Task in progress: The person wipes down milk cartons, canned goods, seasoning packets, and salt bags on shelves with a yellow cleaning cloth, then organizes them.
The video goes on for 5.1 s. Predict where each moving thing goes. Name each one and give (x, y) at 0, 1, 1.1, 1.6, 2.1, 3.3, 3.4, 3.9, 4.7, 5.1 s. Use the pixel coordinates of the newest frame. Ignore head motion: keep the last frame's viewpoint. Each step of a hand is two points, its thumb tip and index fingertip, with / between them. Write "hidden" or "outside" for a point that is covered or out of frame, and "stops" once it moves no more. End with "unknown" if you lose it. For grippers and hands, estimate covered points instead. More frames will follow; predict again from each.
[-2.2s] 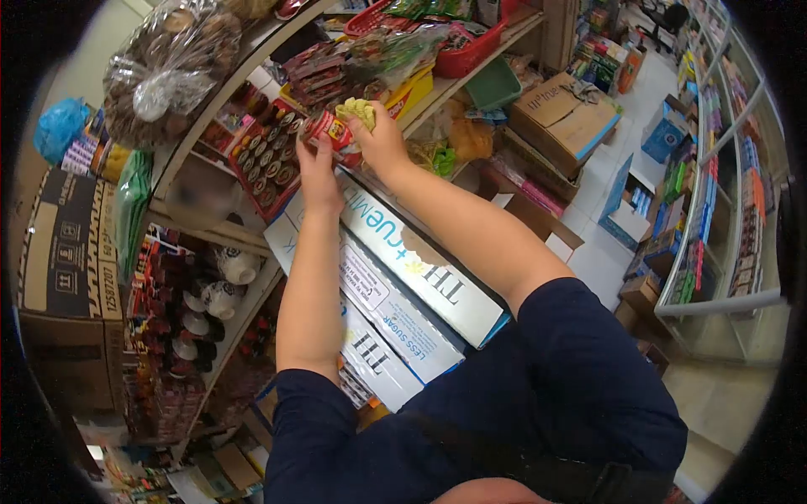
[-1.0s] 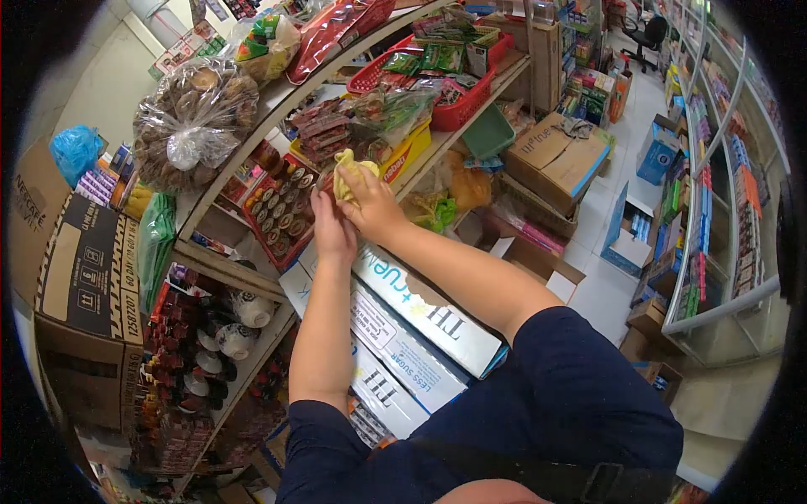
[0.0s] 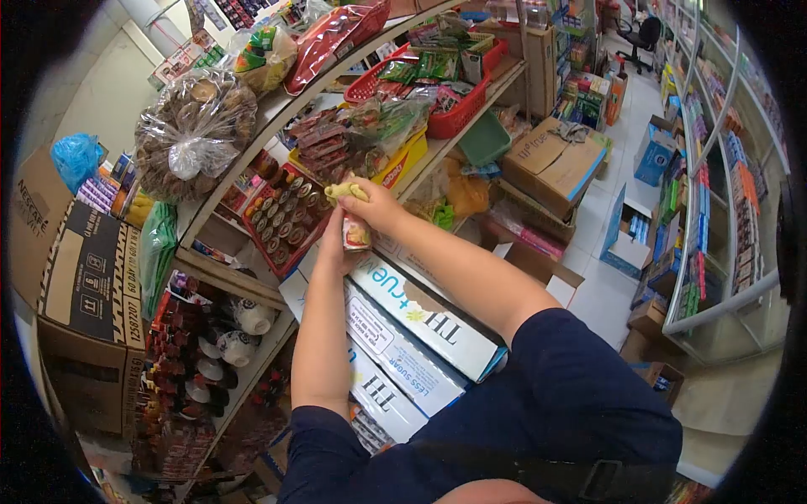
yellow cleaning cloth: (344, 192) (348, 206) (344, 214) (369, 177) (378, 174) (375, 178) (376, 178) (378, 174) (376, 189) (374, 186)
red-labelled food can: (356, 231) (326, 203) (318, 209) (344, 204) (349, 208) (348, 210) (347, 209) (350, 207) (300, 204) hidden
left hand: (339, 203)/(364, 210) (318, 205)/(326, 202) (306, 210)/(317, 206) (355, 207)/(333, 200) (366, 211)/(331, 198) (368, 213)/(334, 198) (363, 213)/(332, 198) (369, 210)/(336, 198) (314, 211)/(292, 200) (319, 213)/(304, 206)
right hand: (340, 202)/(340, 189) (345, 216)/(342, 199) (342, 226)/(336, 207) (358, 183)/(366, 174) (365, 179)/(381, 166) (361, 181)/(375, 173) (362, 183)/(374, 178) (364, 183)/(380, 168) (364, 187)/(378, 179) (365, 188)/(376, 180)

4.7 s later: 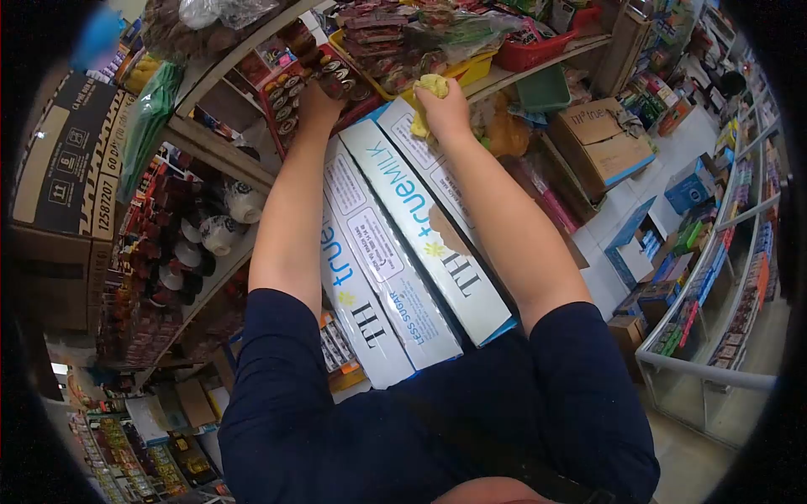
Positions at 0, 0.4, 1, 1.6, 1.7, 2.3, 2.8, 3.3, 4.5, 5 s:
yellow cleaning cloth: (429, 93) (427, 89) (436, 87) (424, 92) (424, 93) (412, 92) (418, 91) (186, 334) (186, 466) (147, 442)
left hand: (346, 99)/(323, 82) (350, 102)/(335, 91) (373, 99)/(342, 92) (358, 75)/(343, 66) (346, 60)/(340, 56) (321, 378)/(317, 372) (342, 448)/(340, 443) outside outside (190, 497)/(190, 496)
right hand: (417, 87)/(433, 84) (417, 88)/(432, 84) (427, 96)/(438, 92) (415, 95)/(428, 88) (413, 95)/(429, 89) (397, 98)/(414, 90) (396, 101)/(405, 87) (176, 338)/(161, 315) (184, 467)/(183, 463) (141, 438)/(143, 437)

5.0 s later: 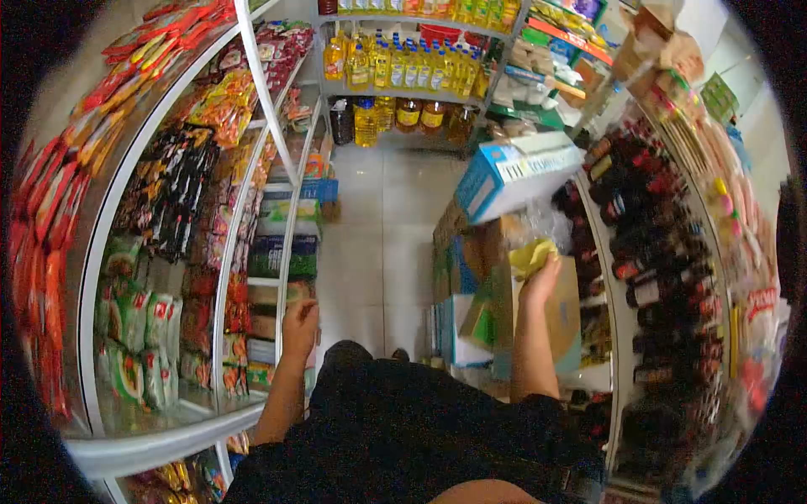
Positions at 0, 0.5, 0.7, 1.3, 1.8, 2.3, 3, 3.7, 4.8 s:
yellow cleaning cloth: (531, 257) (542, 161) (551, 162) (579, 142) (540, 110) (594, 124) (634, 158) (657, 181) (624, 154)
left hand: (315, 308)/(315, 302) (329, 136)/(330, 138) (379, 92)/(380, 93) (455, 74)/(456, 74) (550, 78)/(552, 81) (604, 109)/(604, 112) (642, 120)/(641, 121) (664, 101)/(664, 100) (666, 130)/(667, 131)
right hand: (552, 254)/(548, 246) (541, 163)/(547, 155) (550, 166)/(556, 157) (580, 142)/(584, 141) (540, 108)/(547, 114) (594, 121)/(598, 127) (633, 156)/(637, 160) (656, 177)/(658, 181) (625, 151)/(623, 155)

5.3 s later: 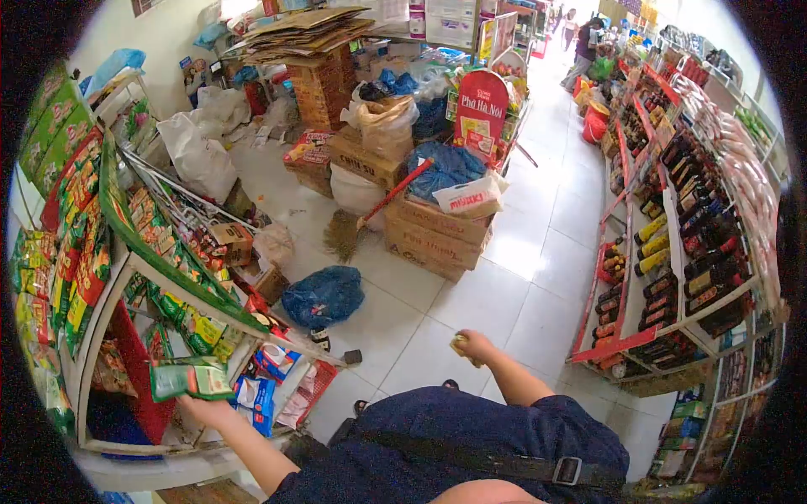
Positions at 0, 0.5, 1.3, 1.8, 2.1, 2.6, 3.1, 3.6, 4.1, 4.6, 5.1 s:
yellow cleaning cloth: (460, 344) (353, 347) (411, 315) (401, 320) (397, 334) (406, 321) (428, 339) (368, 364) (246, 391) (204, 380) (259, 290)
green Knorr seasoning packet: (192, 379) (372, 352) (412, 340) (377, 328) (383, 336) (408, 352) (377, 338) (354, 364) (272, 392) (253, 392) (214, 385)
left hand: (176, 383)/(178, 368) (331, 353)/(356, 332) (388, 324)/(418, 320) (350, 323)/(387, 317) (355, 327)/(389, 316) (376, 334)/(406, 324) (339, 335)/(360, 325) (333, 345)/(361, 335) (244, 381)/(262, 352) (234, 388)/(226, 369) (188, 383)/(182, 360)
right hand: (457, 345)/(457, 337) (368, 361)/(344, 342) (414, 325)/(406, 297) (409, 336)/(397, 314) (402, 363)/(381, 345) (411, 346)/(393, 326) (425, 314)/(407, 309) (359, 372)/(352, 346) (266, 413)/(240, 394) (223, 399)/(203, 390) (247, 279)/(237, 287)

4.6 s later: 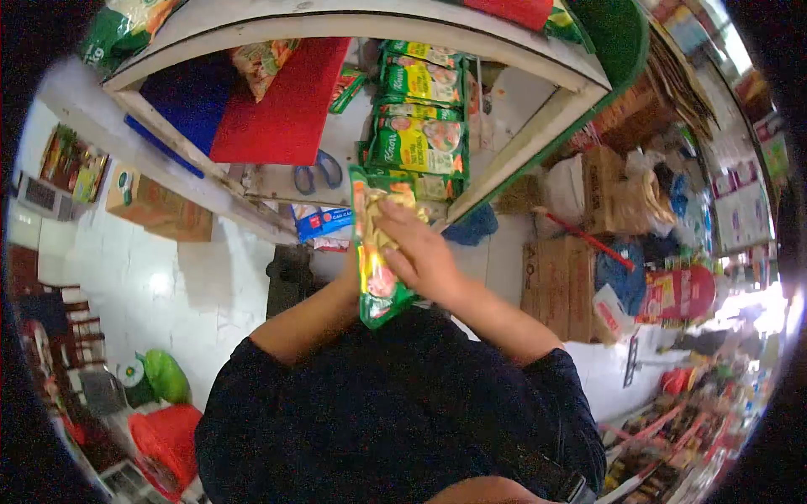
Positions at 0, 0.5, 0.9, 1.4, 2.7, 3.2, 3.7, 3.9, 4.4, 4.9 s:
yellow cleaning cloth: (392, 214) (525, 218) (500, 191) (502, 143) (485, 75) (509, 61) (504, 70) (490, 89) (495, 82) (513, 100)
green Knorr seasoning packet: (383, 248) (370, 199) (465, 144) (461, 110) (473, 105) stops
green Knorr seasoning packet: hidden hidden (459, 75) (459, 75) (448, 77) (444, 100) (443, 99) (427, 85) (420, 83) (477, 55)
left hand: (374, 224)/(392, 203) (346, 171)/(366, 141) (410, 113)/(418, 104) (394, 109)/(394, 101) (450, 89)/(444, 95) (447, 94)/(443, 87) (445, 93)/(455, 91) (430, 84)/(442, 81) (421, 72)/(431, 69) (433, 79)/(414, 82)
right hand: (385, 253)/(379, 220) (527, 195)/(512, 185) (483, 144)/(462, 159) (491, 107)/(483, 116) (493, 76)/(481, 61) (501, 79)/(497, 62) (492, 92)/(485, 74) (485, 120)/(477, 102) (491, 124)/(485, 100) (505, 79)/(496, 65)

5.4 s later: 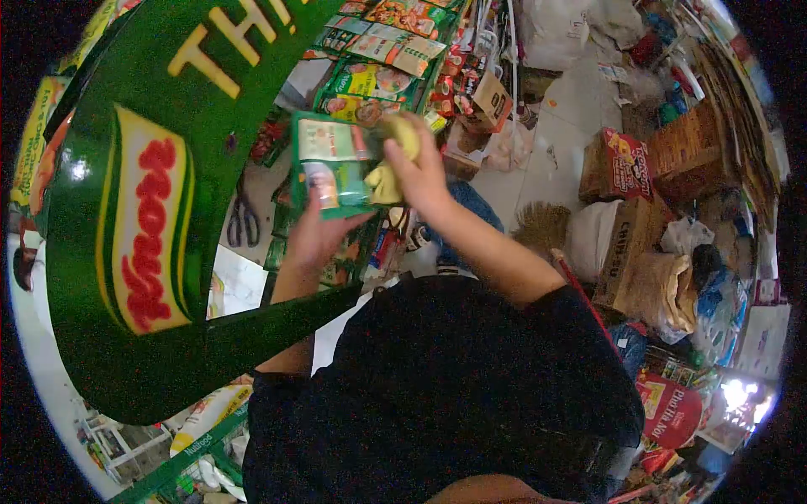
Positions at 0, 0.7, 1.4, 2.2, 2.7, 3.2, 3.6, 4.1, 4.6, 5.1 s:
yellow cleaning cloth: (393, 157) (355, 166) (390, 204) (398, 177) (419, 129) (417, 135) (435, 167) (406, 330) (310, 404) (233, 479)
green Knorr seasoning packet: (340, 164) (318, 158) (308, 168) (349, 104) (361, 90) (381, 98) (381, 98) hidden hidden hidden
left hand: (314, 182)/(342, 167) (286, 179)/(315, 164) (238, 186)/(279, 155) (230, 270)/(278, 207) (274, 326)/(281, 279) (295, 320)/(252, 269) (277, 396)/(246, 372) outside outside outside
right hand: (388, 145)/(400, 116) (329, 213)/(313, 182) (386, 205)/(375, 171) (389, 128)/(387, 119) (396, 111)/(405, 90) (402, 103)/(408, 85) (442, 138)/(446, 125) (387, 318)/(386, 313) (285, 412)/(282, 402) (219, 481)/(214, 475)

